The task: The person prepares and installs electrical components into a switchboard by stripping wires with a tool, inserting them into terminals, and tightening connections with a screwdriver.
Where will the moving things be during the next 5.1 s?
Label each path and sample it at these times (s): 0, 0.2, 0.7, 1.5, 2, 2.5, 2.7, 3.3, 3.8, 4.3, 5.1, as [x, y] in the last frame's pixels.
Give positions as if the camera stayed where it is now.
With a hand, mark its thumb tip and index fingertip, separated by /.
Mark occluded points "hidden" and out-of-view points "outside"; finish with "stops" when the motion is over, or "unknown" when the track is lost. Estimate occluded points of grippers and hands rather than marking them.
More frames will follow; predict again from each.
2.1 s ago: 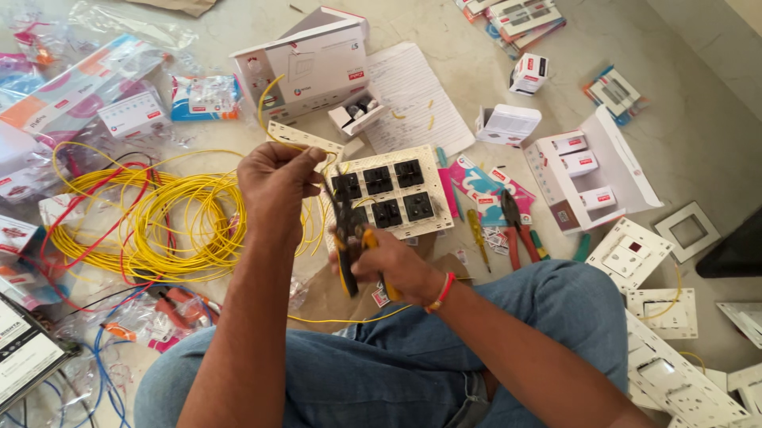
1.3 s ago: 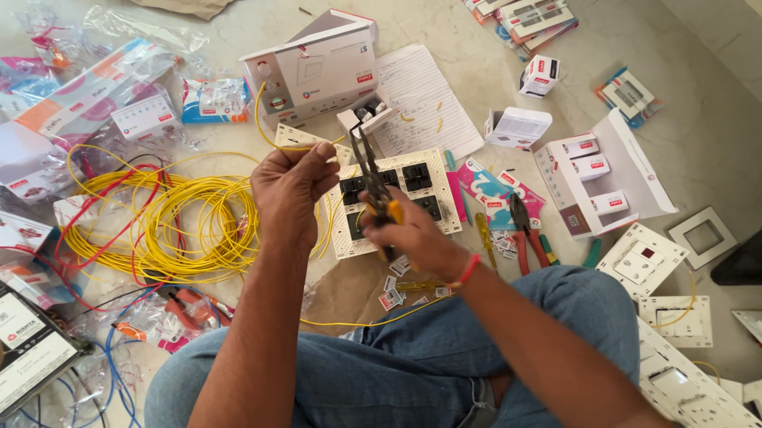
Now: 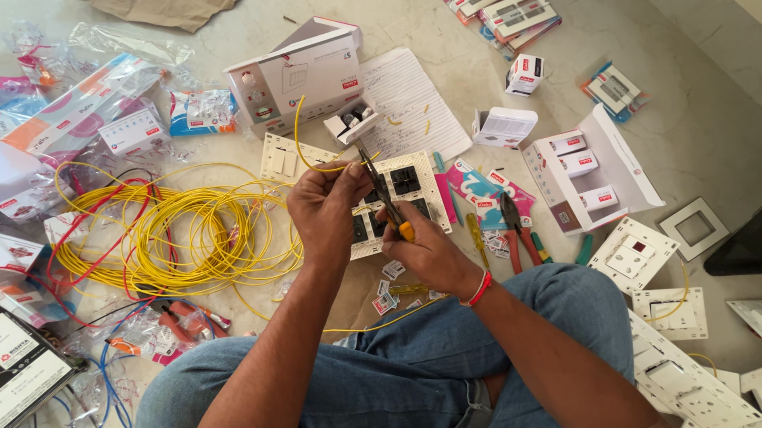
yellow and black wire stripper pliers: [387, 201] [389, 201] [388, 201] [385, 202] [394, 206] [412, 197] [398, 222] [390, 213] [394, 205] [395, 206] [400, 216]
short yellow wire piece: [307, 163] [307, 161] [310, 160] [309, 162] [309, 173] [339, 174] [332, 169] [292, 163] [307, 171] [311, 169] [357, 185]
left hand: [353, 166]/[355, 165] [351, 166]/[355, 165] [353, 165]/[354, 166] [352, 165]/[354, 166] [359, 185]/[362, 161] [380, 173]/[335, 196] [273, 149]/[270, 178] [317, 153]/[296, 152] [363, 179]/[364, 172] [362, 181]/[364, 175] [381, 202]/[346, 207]
right hand: [387, 246]/[380, 222] [390, 247]/[380, 219] [391, 240]/[386, 220] [388, 231]/[391, 217] [402, 237]/[403, 212] [411, 231]/[401, 216] [402, 259]/[387, 231] [394, 243]/[396, 227] [396, 245]/[392, 226] [399, 241]/[399, 223] [401, 252]/[396, 235]

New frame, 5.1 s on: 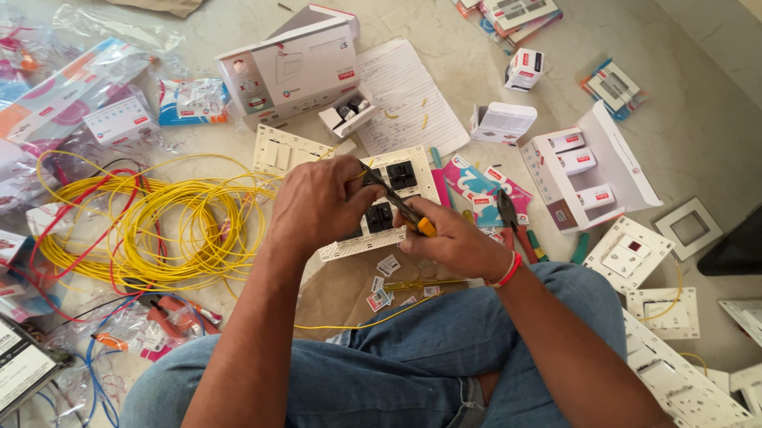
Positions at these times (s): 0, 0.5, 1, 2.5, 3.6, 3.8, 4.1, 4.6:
yellow and black wire stripper pliers: [402, 207] [505, 177] [511, 224] stops
short yellow wire piece: [356, 176] [351, 151] [404, 185] [408, 196] [414, 195] [405, 196] [407, 200] [392, 175]
left hand: [380, 193]/[345, 198] [358, 164]/[356, 167] [384, 204]/[395, 196] [410, 202]/[396, 196] [405, 205]/[403, 206] [402, 202]/[385, 204] [404, 203]/[390, 205] [392, 186]/[393, 182]
right hand: [400, 245]/[395, 227] [495, 200]/[522, 178] [437, 190]/[434, 175] [422, 198]/[428, 199] [418, 194]/[420, 188] [423, 196]/[417, 189] [425, 199]/[418, 195] [440, 180]/[426, 165]

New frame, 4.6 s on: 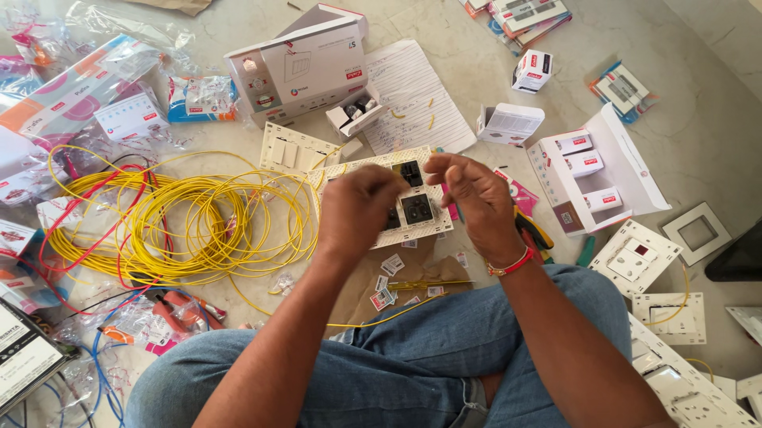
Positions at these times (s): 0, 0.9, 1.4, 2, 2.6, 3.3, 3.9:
short yellow wire piece: [396, 175] [395, 202] [400, 200] [406, 201] [409, 203] [400, 199] [379, 186]
left hand: [397, 186]/[397, 182] [379, 202]/[380, 213] [383, 201]/[389, 206] [392, 199]/[394, 196] [407, 209]/[395, 206] [399, 205]/[393, 205] [408, 193]/[406, 183]
right hand: [444, 180]/[430, 165] [404, 201]/[405, 195] [405, 197]/[410, 194] [413, 195]/[412, 189] [420, 202]/[416, 200] [412, 205]/[411, 193] [419, 193]/[416, 193]

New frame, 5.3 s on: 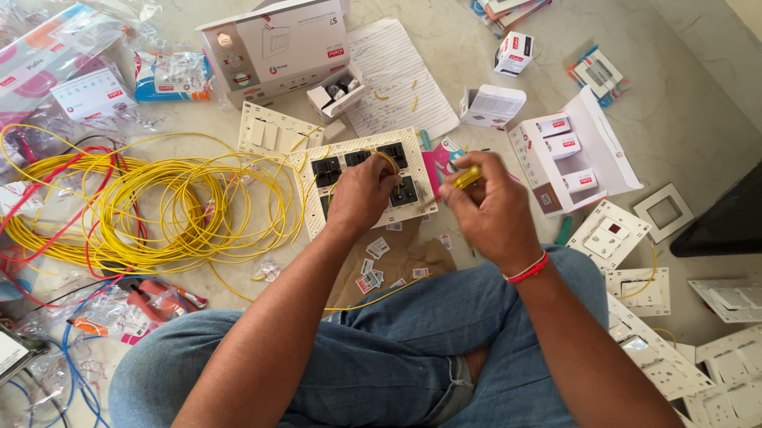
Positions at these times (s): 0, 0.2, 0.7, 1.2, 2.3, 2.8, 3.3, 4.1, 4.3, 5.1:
yellow-handled screwdriver: [456, 182] [440, 183] [433, 185] [426, 187] [417, 194] [395, 184] [402, 187] [415, 181] [412, 183] [403, 179]
left hand: [398, 178]/[390, 172] [397, 181]/[390, 173] [396, 182]/[387, 175] [399, 185]/[392, 184] [395, 186]/[389, 186] [387, 193]/[389, 187] [393, 186]/[386, 190] stops
right hand: [445, 187]/[459, 163] [427, 187]/[443, 167] [419, 185]/[447, 163] [417, 185]/[440, 171] [440, 187]/[451, 182] [419, 207]/[414, 202] [411, 198]/[398, 168] [414, 187]/[418, 154] [407, 191]/[419, 159] [403, 185]/[402, 165]

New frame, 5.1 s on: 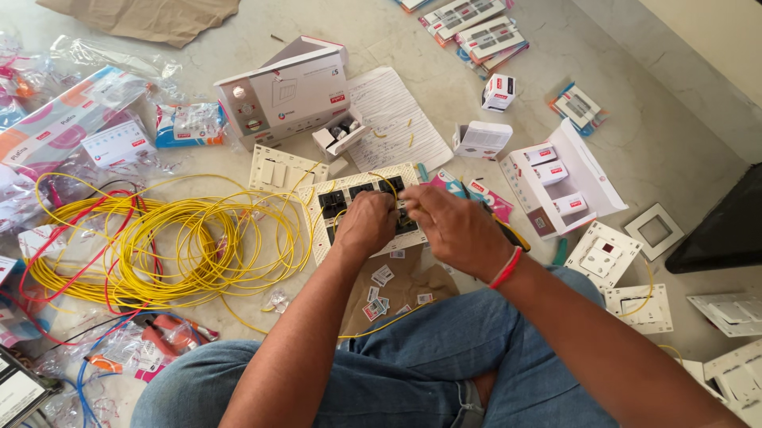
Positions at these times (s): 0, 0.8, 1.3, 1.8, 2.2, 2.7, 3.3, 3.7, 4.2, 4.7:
short yellow wire piece: [389, 183] [389, 185] [389, 186] [380, 183] [380, 183] [380, 183] [380, 183] [380, 183] [373, 180] [378, 190]
yellow-handled screwdriver: [407, 203] [420, 202] [422, 205] [427, 203] [405, 200] [393, 196] [380, 206] [393, 194] [408, 181] [424, 167]
left hand: [395, 211]/[388, 216] [395, 211]/[387, 215] [394, 212]/[386, 213] [377, 217]/[390, 199] [372, 228]/[378, 215] [372, 231]/[376, 214] [373, 231]/[372, 217] [358, 208]/[366, 201] [349, 190]/[348, 167] [365, 186]/[365, 181]
right hand: [407, 210]/[405, 192] [411, 210]/[422, 186] [411, 215]/[409, 197] [416, 201]/[426, 190] [395, 197]/[405, 187] [377, 200]/[401, 182] [382, 203]/[404, 196] [399, 211]/[403, 204] [394, 201]/[416, 193] [416, 170]/[412, 145]

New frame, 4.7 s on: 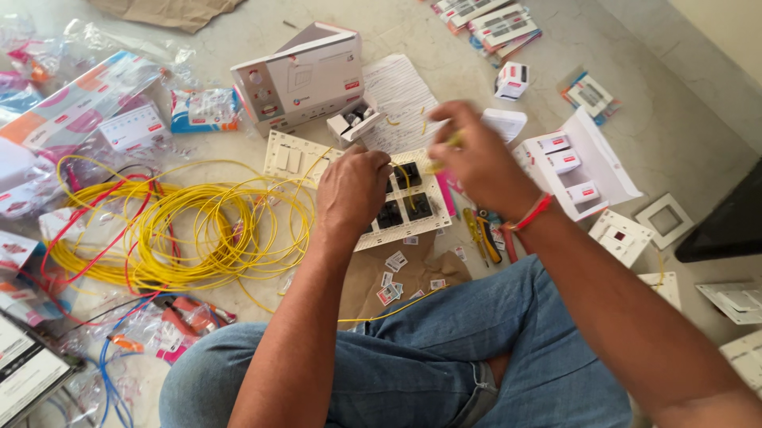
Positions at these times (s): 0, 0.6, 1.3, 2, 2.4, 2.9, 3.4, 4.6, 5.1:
short yellow wire piece: [401, 170] [392, 174] [398, 182] [399, 186] [402, 187] [415, 177] [420, 200] [405, 182] [402, 185]
yellow-handled screwdriver: [448, 146] hidden hidden hidden hidden [448, 154] [433, 173] [425, 180] [423, 182]
left hand: [387, 167]/[387, 162] [380, 180]/[380, 179] [391, 193]/[382, 185] [394, 213]/[388, 191] [396, 210]/[396, 193] [396, 212]/[399, 200] [392, 211]/[402, 202] stops
right hand: [441, 149]/[435, 125] [398, 175]/[398, 174] [405, 178]/[404, 173] [408, 183]/[406, 181] [408, 187]/[404, 183] [441, 151]/[438, 142] [424, 173]/[427, 159] [411, 182]/[417, 145] [412, 183]/[411, 147]

